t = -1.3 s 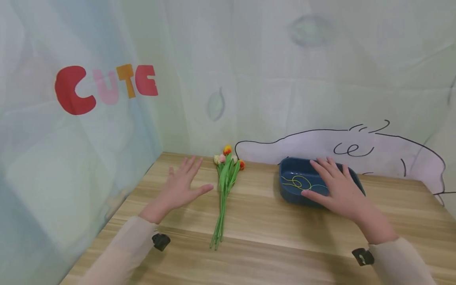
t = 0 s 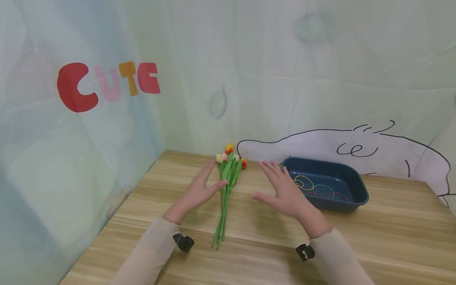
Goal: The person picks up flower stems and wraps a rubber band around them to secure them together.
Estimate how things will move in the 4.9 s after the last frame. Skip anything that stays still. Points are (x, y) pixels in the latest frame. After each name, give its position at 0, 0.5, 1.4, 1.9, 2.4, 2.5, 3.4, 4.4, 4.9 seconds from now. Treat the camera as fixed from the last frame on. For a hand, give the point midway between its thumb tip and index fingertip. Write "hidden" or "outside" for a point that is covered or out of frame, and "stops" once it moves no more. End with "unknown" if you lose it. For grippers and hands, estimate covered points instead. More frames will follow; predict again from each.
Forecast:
left hand: (213, 168) (212, 168) (214, 172) (214, 175) (214, 176) (214, 177) (215, 181) (218, 187) (221, 190)
right hand: (248, 178) (238, 180) (229, 180) (225, 181) (223, 182) (223, 182) (222, 191) (220, 197) (220, 198)

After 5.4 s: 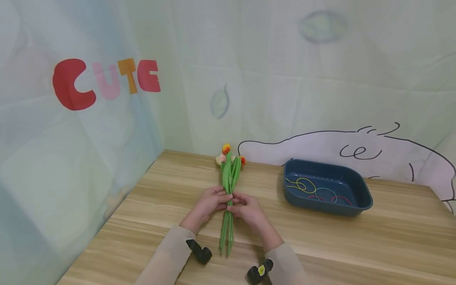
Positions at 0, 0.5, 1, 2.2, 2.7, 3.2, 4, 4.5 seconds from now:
bunch of artificial tulips: (230, 192) (233, 189) (242, 189) (257, 201) (254, 203) (253, 205) (253, 203) (248, 200)
left hand: (224, 191) (228, 188) (238, 190) (254, 203) (253, 204) (255, 206) (253, 207) (250, 202)
right hand: (221, 200) (226, 196) (237, 199) (254, 215) (253, 219) (253, 223) (252, 223) (262, 223)

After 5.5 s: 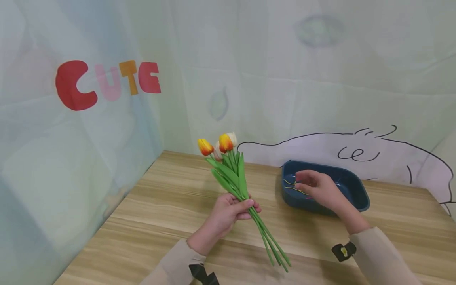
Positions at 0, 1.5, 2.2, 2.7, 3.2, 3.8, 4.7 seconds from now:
right hand: (286, 180) (285, 185) (286, 190) (288, 191) (290, 184) stops

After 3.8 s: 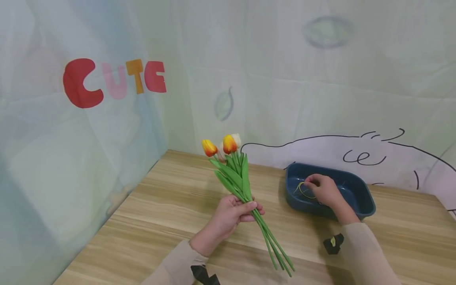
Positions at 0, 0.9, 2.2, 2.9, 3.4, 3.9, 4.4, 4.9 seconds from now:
bunch of artificial tulips: (247, 199) (248, 200) (244, 195) (237, 189) (234, 187) (232, 185) (236, 189) (246, 199)
yellow rubber band: (301, 187) (299, 190) (320, 216) (314, 241) (309, 249) (305, 251) (307, 250) (302, 257)
left hand: (249, 202) (250, 203) (246, 198) (238, 191) (234, 187) (230, 185) (235, 189) (246, 200)
right hand: (295, 183) (295, 184) (321, 212) (317, 234) (311, 240) (310, 242) (308, 240) (298, 240)

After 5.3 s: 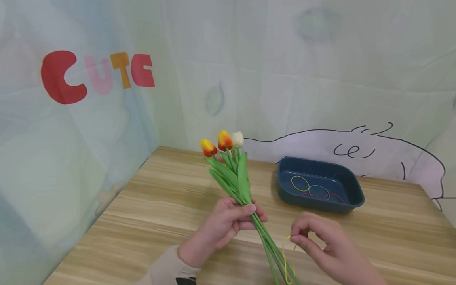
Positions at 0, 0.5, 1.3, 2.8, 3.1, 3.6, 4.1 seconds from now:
bunch of artificial tulips: (247, 205) (255, 213) (264, 226) (270, 235) (261, 224) (243, 210) (228, 199)
yellow rubber band: (289, 258) (284, 260) (282, 261) (288, 261) (289, 253) (291, 241) (271, 226)
left hand: (247, 207) (255, 215) (264, 229) (272, 244) (263, 230) (242, 216) (227, 201)
right hand: (281, 237) (274, 240) (269, 240) (283, 234) (297, 236) (318, 228) (291, 213)

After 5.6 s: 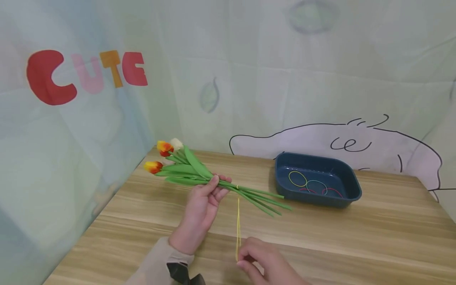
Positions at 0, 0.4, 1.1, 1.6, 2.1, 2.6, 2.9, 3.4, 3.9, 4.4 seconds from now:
bunch of artificial tulips: (209, 180) (212, 180) (228, 188) (239, 202) (236, 204) (222, 191) (217, 185) (211, 180) (213, 180) (215, 181)
yellow rubber band: (239, 224) (251, 222) (279, 217) (292, 220) (285, 224) (259, 219) (242, 210) (241, 199) (245, 224) (253, 222)
left hand: (210, 176) (213, 176) (232, 191) (242, 204) (237, 206) (221, 191) (216, 182) (212, 176) (215, 177) (219, 179)
right hand: (229, 260) (251, 250) (300, 221) (316, 205) (307, 202) (270, 215) (254, 226) (237, 246) (236, 261) (254, 250)

